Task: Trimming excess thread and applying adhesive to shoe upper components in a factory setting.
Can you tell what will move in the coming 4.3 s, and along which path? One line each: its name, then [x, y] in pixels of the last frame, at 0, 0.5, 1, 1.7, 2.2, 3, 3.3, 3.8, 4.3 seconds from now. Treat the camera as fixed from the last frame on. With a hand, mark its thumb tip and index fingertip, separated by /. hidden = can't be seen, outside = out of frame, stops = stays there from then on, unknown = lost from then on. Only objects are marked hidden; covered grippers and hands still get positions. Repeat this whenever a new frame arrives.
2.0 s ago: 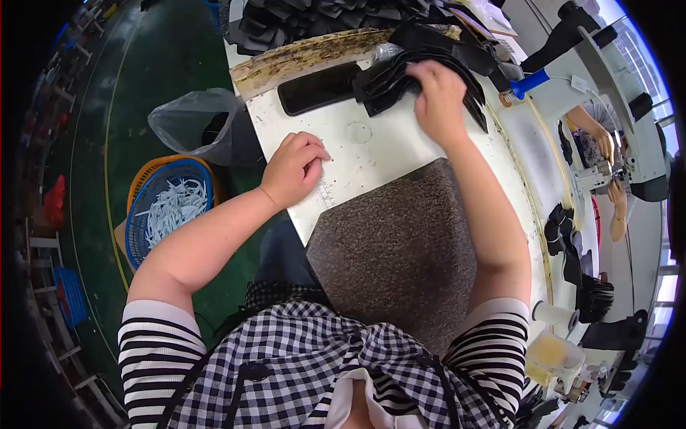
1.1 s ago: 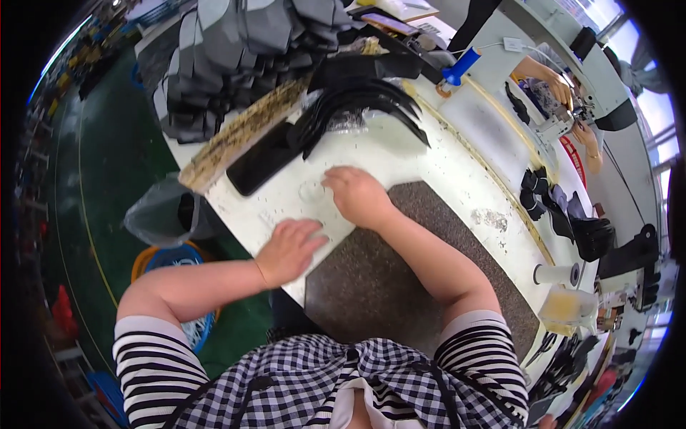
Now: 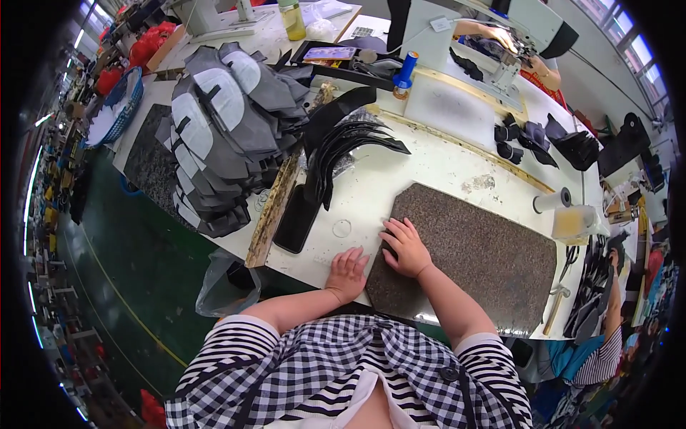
white spool with grey ends: [552, 201] [552, 201] [549, 201] [480, 194] [475, 183] [438, 51] [412, 61] [408, 75] [408, 75]
blue plastic spool: [406, 70] [406, 70] [406, 70] [406, 70] [406, 70] [374, 37] [380, 157] [378, 197] [380, 212]
left hand: [361, 274]/[368, 256] [343, 265]/[354, 247] [352, 257]/[359, 250] [379, 83]/[379, 82] [368, 78]/[368, 77] [358, 12]/[355, 15] [377, 133]/[374, 128] [383, 175]/[379, 168] [389, 191]/[385, 186]
right hand: [387, 252]/[383, 234] [415, 274]/[406, 256] [547, 194]/[562, 196] [473, 200]/[486, 191] [470, 189]/[481, 178] [432, 46]/[448, 44] [403, 56]/[421, 50] [418, 99]/[420, 96] [409, 84]/[413, 84]

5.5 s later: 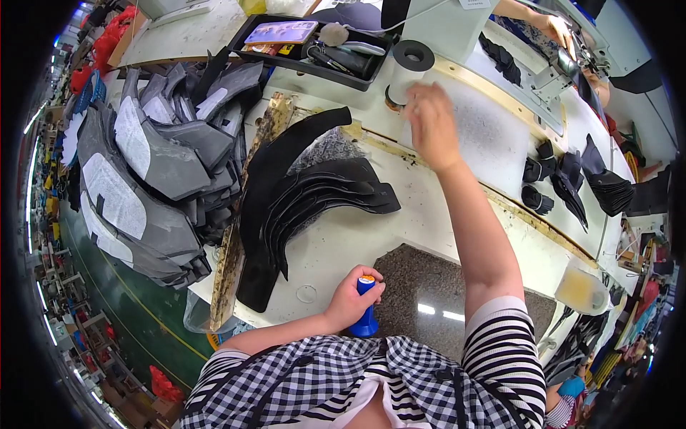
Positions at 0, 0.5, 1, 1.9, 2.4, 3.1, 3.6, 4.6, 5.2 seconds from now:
blue plastic spool: [364, 309] [359, 297] [357, 286] [334, 346] [323, 357] [284, 352] [199, 311] [196, 306] [198, 304]
thin white tape strand: hidden [391, 276] [424, 276] [416, 286] [420, 273] [408, 286] [404, 294] [411, 301] [430, 314]
left hand: [382, 287]/[379, 279] [375, 269]/[374, 265] [365, 284]/[362, 270] [350, 341]/[333, 332] [342, 350]/[325, 336] [297, 353]/[288, 340] [203, 312]/[187, 310] [227, 300]/[231, 296] [413, 357]/[398, 352]
right hand: [412, 108]/[411, 102] [380, 323]/[383, 320] [408, 315]/[409, 312] [402, 305]/[406, 301] [407, 293]/[410, 290] [393, 305]/[393, 302] [387, 314]/[388, 312] [394, 354]/[395, 352] [411, 361]/[413, 356]

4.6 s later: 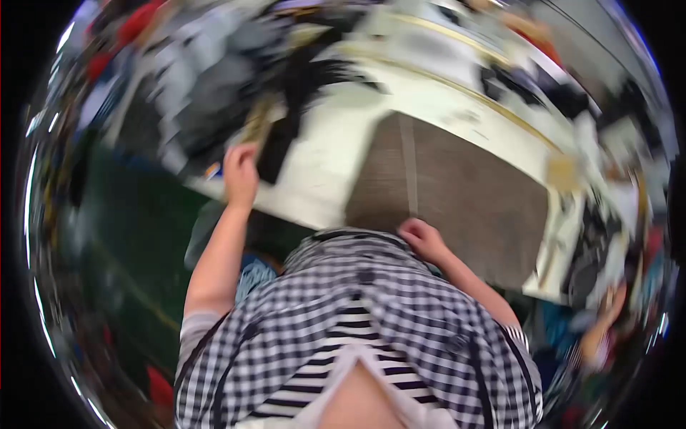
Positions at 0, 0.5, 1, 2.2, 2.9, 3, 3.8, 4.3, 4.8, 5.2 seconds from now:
thin white tape strand: [409, 166] [427, 163] [441, 169] [437, 165] [410, 174] [414, 174] [401, 166] [407, 159] [400, 162] [394, 149]
black scissors: hidden [576, 212] [571, 207] [483, 209] [483, 209] [483, 209] [483, 209] [475, 205] [450, 203] [401, 187]
left hand: [250, 150]/[255, 144] [423, 218]/[407, 216] [421, 208]/[406, 209] [414, 204]/[399, 210] [404, 237]/[386, 241] [404, 236]/[384, 240] [366, 214]/[352, 227] [389, 211]/[376, 228] [402, 219]/[382, 228] [378, 205]/[359, 218]
right hand: [403, 232]/[404, 233] [422, 221]/[423, 219] [558, 215]/[560, 217] [425, 285]/[422, 288] [353, 346]/[350, 338] [353, 347]/[350, 339] [432, 335]/[433, 336] [485, 217]/[489, 199] [430, 220]/[433, 209] [374, 209]/[386, 199]

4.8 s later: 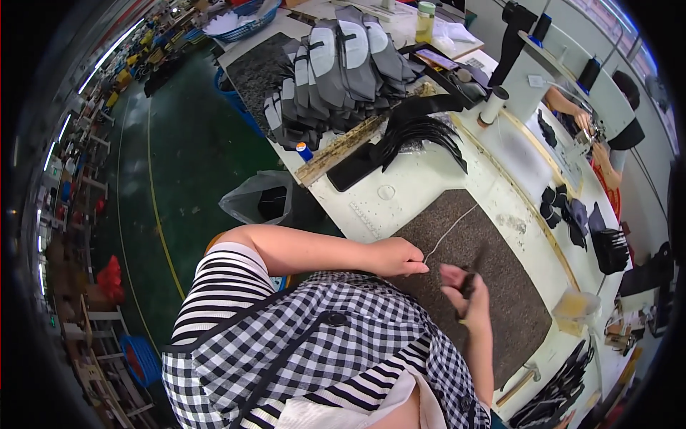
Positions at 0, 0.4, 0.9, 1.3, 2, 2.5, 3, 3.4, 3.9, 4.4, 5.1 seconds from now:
thin white tape strand: [450, 227] [452, 213] [464, 235] [469, 239] [499, 270] [492, 259] [499, 240] [508, 296] [500, 305] [504, 270] [504, 268]
black scissors: [469, 281] [441, 244] [448, 290] [484, 309] [496, 317] [456, 279] [490, 269] [498, 357] [498, 365] [441, 228] [440, 226]
grey shoe upper piece with light patch: hidden hidden hidden [389, 15] [421, 263] [420, 255] [447, 257] [445, 258] [450, 267] [440, 265] [439, 265]
grey shoe upper piece with light patch: [356, 45] [356, 45] [370, 38] [386, 10] [422, 262] [416, 258] [404, 274] [404, 280] stops
left hand: [427, 272]/[407, 270] [417, 247]/[397, 249] [345, 72]/[378, 59] [364, 24]/[386, 0] [430, 279]/[443, 272] [428, 274]/[435, 277] [428, 275]/[433, 269] [426, 254]/[446, 243] [430, 268]/[446, 251] [415, 258]/[425, 243] [414, 257]/[426, 239]
right hand: [446, 286]/[454, 279] [411, 251]/[424, 248] [423, 294]/[433, 295] [468, 297]/[474, 303] [494, 316]/[502, 313] [449, 287]/[457, 286] [489, 271]/[492, 271] [491, 363]/[496, 361] [484, 373]/[488, 373] [438, 242]/[445, 239] [436, 239]/[443, 237]

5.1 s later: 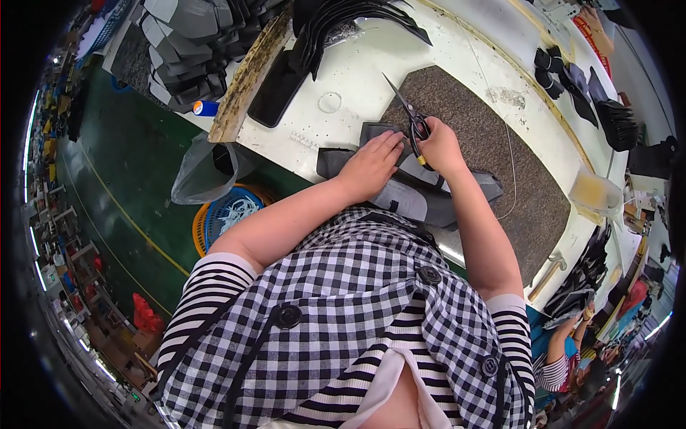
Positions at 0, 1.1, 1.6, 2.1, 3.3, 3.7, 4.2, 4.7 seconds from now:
thin white tape strand: [511, 161] [512, 163] [514, 167] [509, 135] stops
black scissors: [415, 121] [412, 122] [415, 122] [506, 181] stops
left hand: [395, 169]/[402, 143] [354, 145]/[348, 146] [387, 164]/[404, 146] [388, 161]/[408, 139] [448, 188]/[467, 166] [439, 178]/[449, 154] [437, 177]/[442, 144] [437, 179]/[447, 153]
right hand: [415, 138]/[423, 133] [412, 140]/[421, 134] [415, 140]/[424, 134] [491, 187]/[499, 187] stops

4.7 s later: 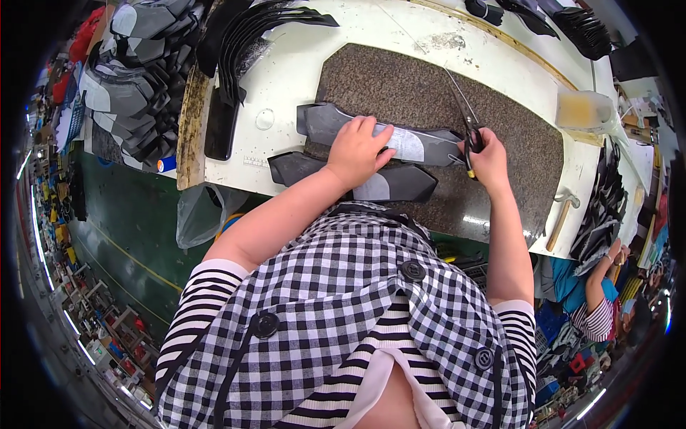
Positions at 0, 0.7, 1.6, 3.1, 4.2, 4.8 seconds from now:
thin white tape strand: [450, 78] [463, 98] [490, 120] [500, 123] [490, 122] [484, 126]
black scissors: [472, 132] [498, 106] [461, 173] [454, 180] [443, 178] [494, 197]
left hand: [391, 154]/[390, 124] [399, 156]/[418, 131] [403, 156]/[427, 130] [445, 144]/[439, 136] [435, 183]/[428, 183] [378, 145]/[388, 117]
right hand: [461, 145]/[472, 142] [499, 123]/[505, 111] [458, 189]/[477, 186] [448, 190]/[471, 185] [444, 188]/[449, 172] [492, 200]/[496, 186]

